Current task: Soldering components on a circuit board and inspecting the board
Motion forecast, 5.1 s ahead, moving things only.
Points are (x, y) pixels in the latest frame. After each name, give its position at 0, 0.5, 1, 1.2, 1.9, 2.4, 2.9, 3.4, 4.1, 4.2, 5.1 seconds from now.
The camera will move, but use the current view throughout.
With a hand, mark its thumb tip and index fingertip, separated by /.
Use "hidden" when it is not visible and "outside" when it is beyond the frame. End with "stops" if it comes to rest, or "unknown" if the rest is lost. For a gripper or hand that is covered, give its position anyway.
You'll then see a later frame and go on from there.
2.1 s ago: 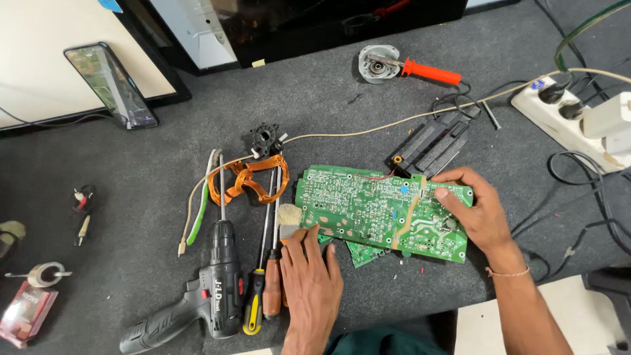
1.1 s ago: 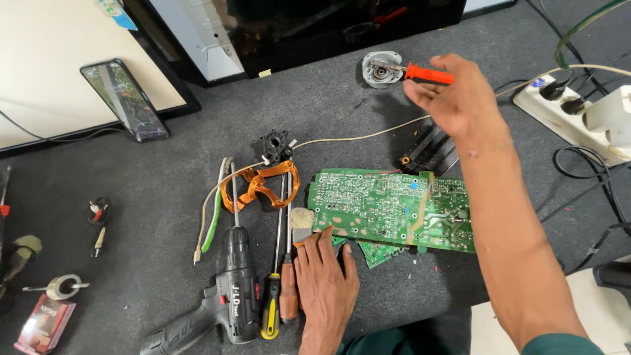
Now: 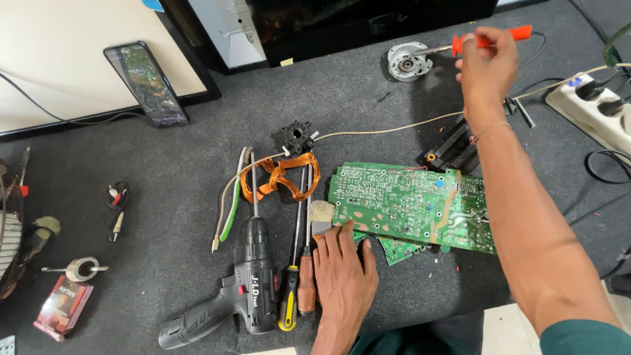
orange-handled soldering iron: (467, 43) (468, 30) (467, 95) (490, 134) (515, 175) (503, 189) (500, 198) (513, 197) (517, 190) (517, 190) (517, 196)
left hand: (366, 240)/(352, 222) (366, 238)/(352, 221) (367, 238)/(352, 222) (368, 238)/(352, 221) (369, 240)/(353, 220) (384, 225)/(380, 212) stops
right hand: (471, 36)/(478, 31) (472, 22)/(487, 29) (475, 93)/(484, 79) (518, 111)/(508, 124) (541, 166)/(536, 159) (524, 182)/(520, 173) (520, 196)/(518, 181) (549, 177)/(532, 175) (562, 171)/(545, 172) (560, 171)/(544, 172) (560, 176)/(552, 158)

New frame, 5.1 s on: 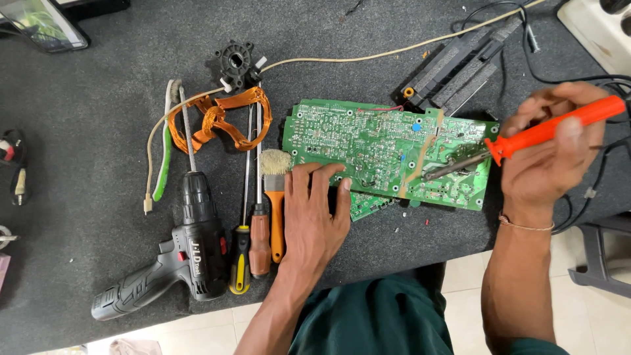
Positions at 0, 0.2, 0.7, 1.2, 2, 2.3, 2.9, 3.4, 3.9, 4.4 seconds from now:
orange-handled soldering iron: (509, 146) (505, 147) (519, 136) (518, 137) (513, 133) (512, 135) (515, 140) (512, 140) (508, 133) (507, 134)
right hand: (569, 120)/(561, 96) (546, 130)/(552, 98) (561, 130)/(563, 102) (562, 129)/(559, 111) (561, 119)/(552, 104) (564, 122)/(561, 83) (570, 129)/(585, 70) (531, 138)/(577, 67) (526, 130)/(560, 80) (531, 132)/(550, 90)

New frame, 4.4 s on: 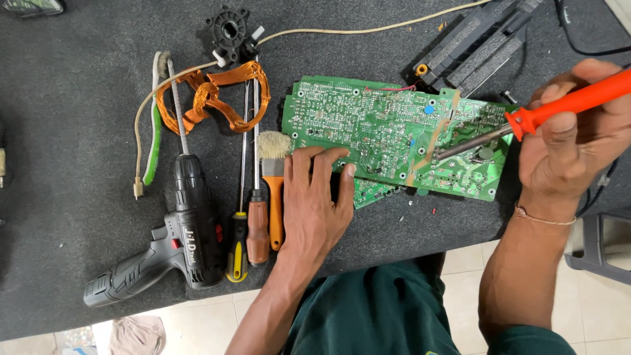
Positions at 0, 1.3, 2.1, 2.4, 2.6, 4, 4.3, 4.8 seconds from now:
orange-handled soldering iron: (530, 118) (517, 125) (529, 122) (528, 123) (526, 124) (532, 121) (530, 121) (524, 122)
right hand: (560, 117)/(585, 70) (539, 127)/(563, 90) (557, 118)/(577, 78) (553, 120)/(577, 89) (551, 123)/(573, 92) (564, 118)/(574, 91) (561, 120)/(572, 93) (546, 124)/(566, 97)

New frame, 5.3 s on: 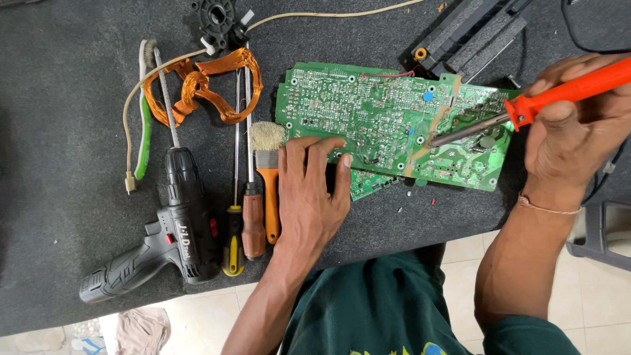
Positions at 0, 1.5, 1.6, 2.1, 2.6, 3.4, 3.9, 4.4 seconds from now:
orange-handled soldering iron: (529, 106) (536, 119) (535, 118) (534, 123) (533, 121) (552, 104) (552, 122) (540, 113)
right hand: (552, 106)/(574, 78) (585, 119)/(596, 61) (580, 118)/(597, 60) (582, 125)/(592, 68) (578, 123)/(589, 71) (599, 107)/(615, 70) (595, 118)/(591, 77) (582, 108)/(590, 69)

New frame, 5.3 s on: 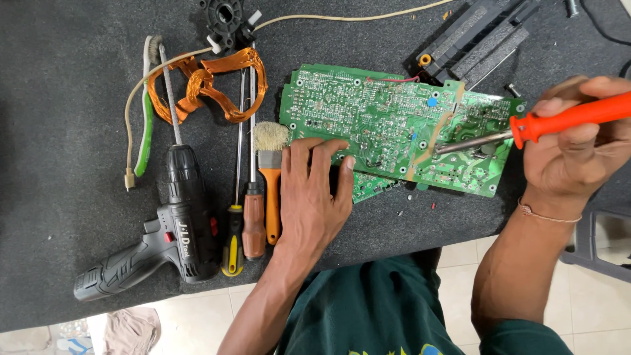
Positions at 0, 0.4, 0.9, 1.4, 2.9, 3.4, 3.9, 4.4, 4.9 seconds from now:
orange-handled soldering iron: (534, 126) (532, 129) (536, 129) (538, 128) (533, 136) (523, 160) (526, 172) (543, 178) (531, 174)
right hand: (581, 126)/(587, 89) (578, 130)/(583, 92) (585, 127)/(589, 94) (587, 125)/(590, 90) (571, 131)/(579, 101) (550, 172)/(572, 143) (560, 183)/(563, 182) (584, 189)/(586, 183) (574, 185)/(576, 176)

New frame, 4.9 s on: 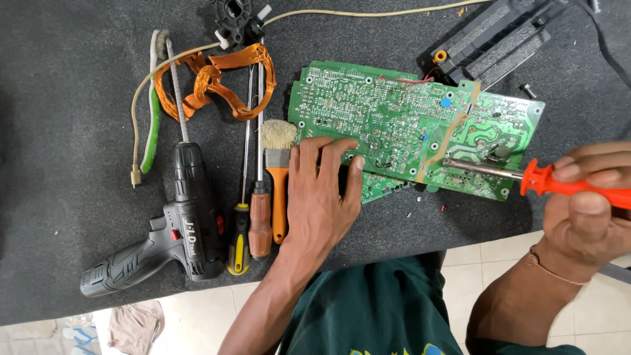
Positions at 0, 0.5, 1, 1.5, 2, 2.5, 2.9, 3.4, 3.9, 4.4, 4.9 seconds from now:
orange-handled soldering iron: (545, 179) (553, 179) (543, 180) (562, 167) (548, 176) (550, 169) (574, 148) (551, 51) outside outside outside
right hand: (591, 192)/(592, 182) (599, 190)/(600, 181) (584, 193)/(588, 187) (615, 172)/(606, 160) (594, 183)/(599, 174) (595, 182)/(597, 166) outside/(628, 132) outside outside outside outside

